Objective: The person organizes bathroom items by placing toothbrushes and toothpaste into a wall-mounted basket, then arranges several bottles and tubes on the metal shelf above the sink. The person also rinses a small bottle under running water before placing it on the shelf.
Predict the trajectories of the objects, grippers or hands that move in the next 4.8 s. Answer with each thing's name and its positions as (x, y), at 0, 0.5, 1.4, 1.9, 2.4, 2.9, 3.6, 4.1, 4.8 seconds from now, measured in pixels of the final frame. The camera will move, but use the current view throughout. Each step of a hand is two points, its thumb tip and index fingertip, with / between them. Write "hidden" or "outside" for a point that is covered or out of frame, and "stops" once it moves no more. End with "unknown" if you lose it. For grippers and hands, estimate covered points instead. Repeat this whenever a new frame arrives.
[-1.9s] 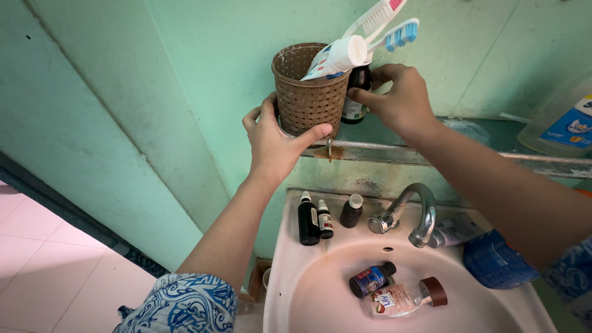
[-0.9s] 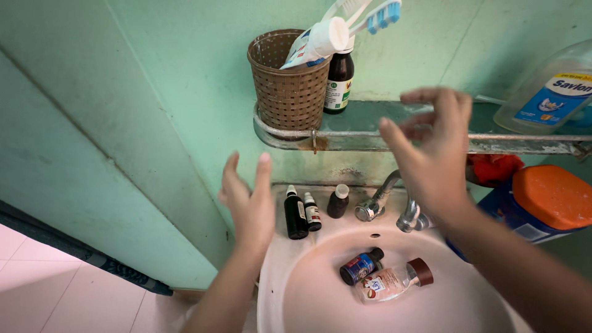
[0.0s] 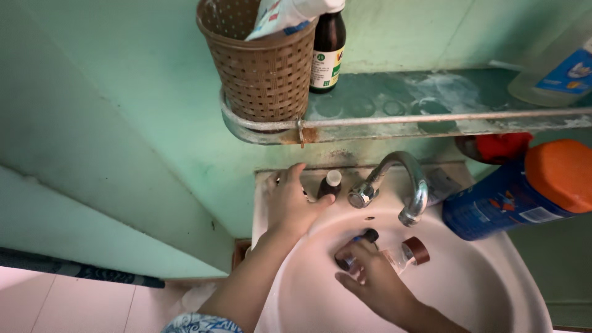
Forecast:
unlabelled brown bottle with white cap: (329, 186) (329, 186) (325, 181) (325, 181) (328, 185) (335, 197) (337, 216) (355, 223) (409, 202)
left hand: (331, 201)/(302, 164) (333, 204)/(312, 167) (328, 188)/(319, 170) (328, 189)/(321, 170) (333, 199)/(317, 177) (341, 215)/(320, 189) (349, 244)/(320, 215) (379, 265)/(343, 228) (448, 255)/(409, 203)
right hand: (339, 280)/(338, 260) (334, 233)/(337, 213) (327, 202)/(335, 174) (330, 201)/(335, 173) (335, 205)/(341, 175) (340, 221)/(348, 191) (345, 244)/(350, 213) (363, 259)/(366, 223) (416, 245)/(423, 208)

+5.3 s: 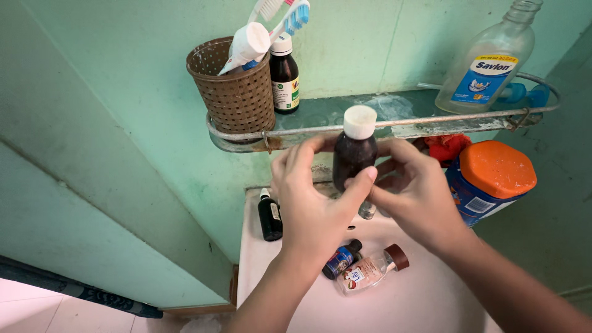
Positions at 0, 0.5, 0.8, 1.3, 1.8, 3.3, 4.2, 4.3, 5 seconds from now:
unlabelled brown bottle with white cap: (355, 153) (353, 101) (344, 74) (335, 61) (316, 73) (314, 77) (301, 104) stops
left hand: (370, 177)/(336, 141) (324, 148)/(310, 113) (322, 173)/(297, 127) (325, 169)/(294, 123) (322, 168)/(292, 124) (323, 175)/(293, 123) (284, 273)/(247, 220) (275, 281)/(238, 231) (243, 283)/(221, 246)
right hand: (360, 183)/(364, 156) (351, 136)/(355, 112) (343, 104)/(351, 92) (334, 83)/(344, 75) (316, 90)/(324, 87) (314, 103)/(328, 84) (350, 158)/(359, 147) (342, 186)/(348, 177) (281, 253)/(285, 248)

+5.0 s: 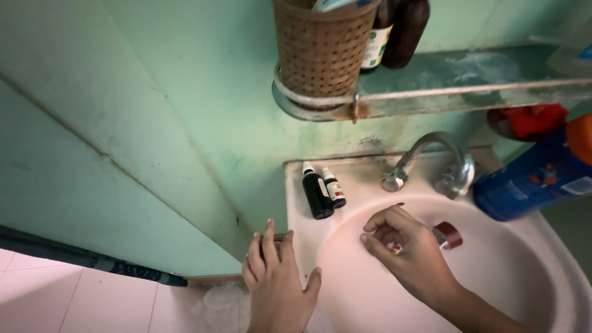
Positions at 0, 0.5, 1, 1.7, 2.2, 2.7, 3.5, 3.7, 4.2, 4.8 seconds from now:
small dark dropper bottle with white cap: (334, 189) (334, 189) (329, 190) (331, 191) (336, 184) (340, 178) (365, 178) (377, 187) (412, 191) (519, 166)
left hand: (317, 272)/(286, 229) (317, 246)/(298, 205) (322, 234)/(311, 199) (321, 231)/(311, 199) (324, 227)/(314, 196) (333, 225)/(322, 194) (341, 230)/(333, 194) (351, 231)/(337, 193) (397, 228)/(376, 199) (459, 171)/(469, 119)
right hand: (367, 242)/(370, 235) (337, 210)/(345, 206) (331, 199)/(343, 193) (334, 198)/(343, 192) (343, 186)/(341, 190) (348, 178)/(347, 182) (370, 186)/(365, 182) (382, 195)/(375, 190) (422, 203)/(407, 194) (538, 187)/(503, 169)

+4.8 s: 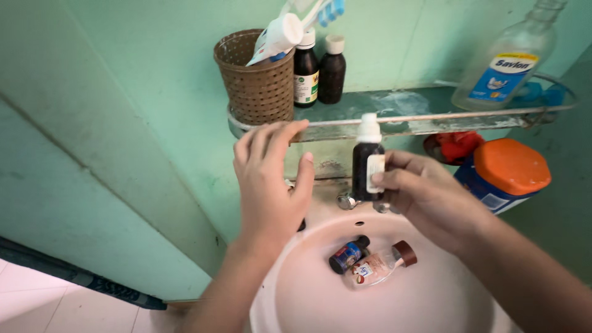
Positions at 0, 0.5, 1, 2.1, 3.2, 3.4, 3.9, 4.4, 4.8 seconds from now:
small dark dropper bottle with white cap: (368, 163) (395, 61) (335, 68) (314, 90) (303, 89) (303, 88) (304, 95) stops
left hand: (307, 159)/(302, 125) (334, 170)/(323, 118) (331, 163)/(316, 118) (323, 160)/(314, 123) (324, 161)/(317, 155) (324, 162)/(317, 156) (326, 165)/(317, 147) (285, 254)/(260, 215) (273, 252)/(258, 225)
right hand: (377, 176)/(364, 167) (401, 87)/(393, 67) (339, 88)/(339, 70) (316, 109)/(320, 90) (310, 106)/(314, 82) (310, 105)/(317, 81) (319, 87)/(329, 75) (321, 197)/(324, 194) (294, 227)/(308, 227)

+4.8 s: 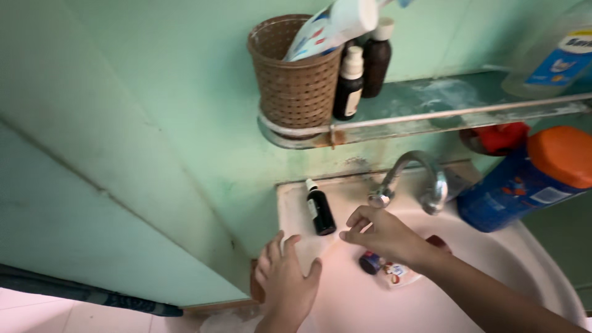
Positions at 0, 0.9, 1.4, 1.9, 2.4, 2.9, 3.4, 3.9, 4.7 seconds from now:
large dark dropper bottle with white, red and green label: (320, 209) (313, 204) (320, 207) (318, 234) (312, 241) (330, 239) (341, 234) (351, 235) (350, 245)
left hand: (318, 264)/(296, 234) (307, 266)/(291, 238) (304, 266)/(288, 240) (291, 206)/(289, 192) (298, 206)/(303, 204) (320, 201)/(304, 207) (330, 203)/(302, 212) (324, 211)/(335, 177) (338, 217)/(340, 209)
right hand: (343, 237)/(355, 233) (311, 226)/(331, 208) (318, 225)/(336, 220) (320, 261)/(324, 235) (317, 276)/(318, 243) (319, 272)/(331, 252) (333, 261)/(345, 231) (332, 258)/(346, 228) (339, 276)/(344, 256)

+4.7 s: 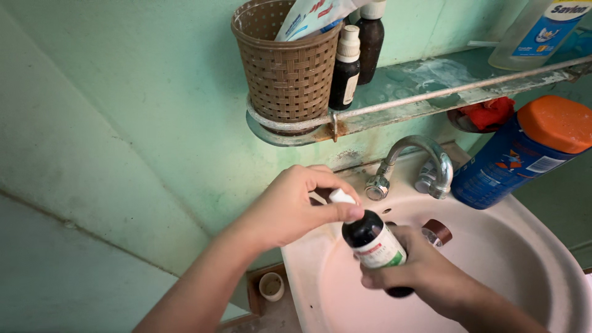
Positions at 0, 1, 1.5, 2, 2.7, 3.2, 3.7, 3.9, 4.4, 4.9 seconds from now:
large dark dropper bottle with white, red and green label: (374, 243) (387, 253) (391, 248) (384, 233) (381, 218) (401, 232) (416, 214) (446, 187) (552, 71) (512, 10)
left hand: (361, 214)/(358, 205) (357, 200)/(364, 198) (360, 201)/(367, 204) (363, 187)/(371, 187) (353, 182)/(364, 187) (352, 180)/(369, 186) (345, 168)/(369, 171) (343, 171)/(359, 169) (436, 157)/(429, 141) (429, 154)/(412, 89)
right hand: (362, 278)/(360, 256) (392, 279)/(366, 269) (393, 271)/(367, 264) (368, 266)/(378, 253) (371, 251)/(387, 232) (420, 232)/(389, 259) (416, 235)/(390, 232) (464, 204)/(422, 195) (541, 122)/(521, 93) (500, 57)/(489, 23)

